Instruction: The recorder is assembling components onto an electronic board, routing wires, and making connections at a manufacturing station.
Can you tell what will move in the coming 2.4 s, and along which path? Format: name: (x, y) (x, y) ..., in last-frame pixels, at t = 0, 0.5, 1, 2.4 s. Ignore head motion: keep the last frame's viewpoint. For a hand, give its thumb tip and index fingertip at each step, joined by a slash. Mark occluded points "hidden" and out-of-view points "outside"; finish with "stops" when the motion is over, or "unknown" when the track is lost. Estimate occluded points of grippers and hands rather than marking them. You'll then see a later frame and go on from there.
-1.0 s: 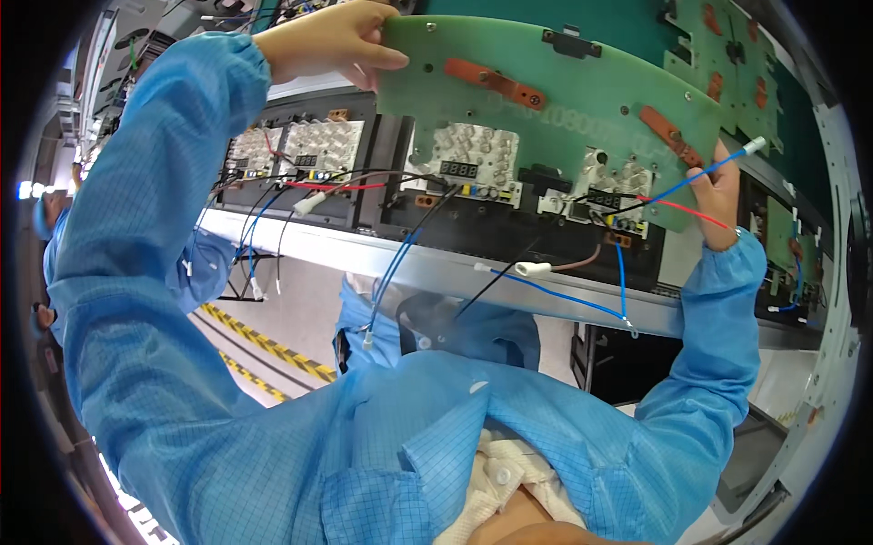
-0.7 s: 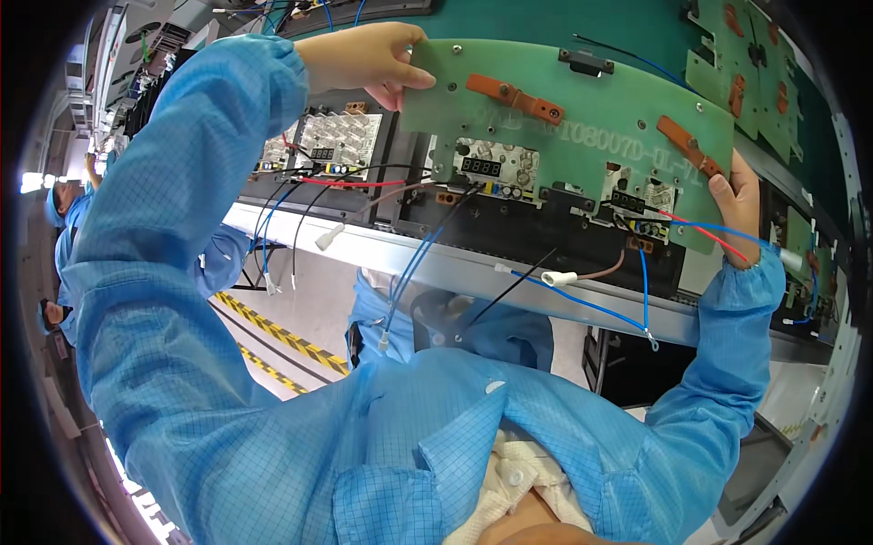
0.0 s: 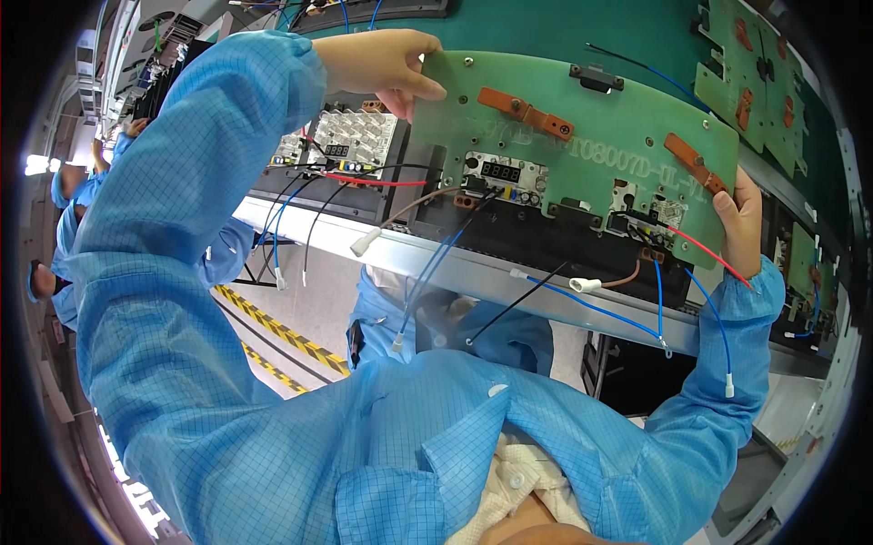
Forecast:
green fixture cover plate with brown latches: (580, 143) (577, 177) (560, 186) (559, 212)
left hand: (437, 93)/(432, 80) (436, 123)/(431, 103) (417, 133)/(419, 101) (402, 171)/(412, 130)
right hand: (718, 194)/(704, 155) (710, 224)/(694, 191) (693, 226)/(678, 199) (699, 256)/(693, 201)

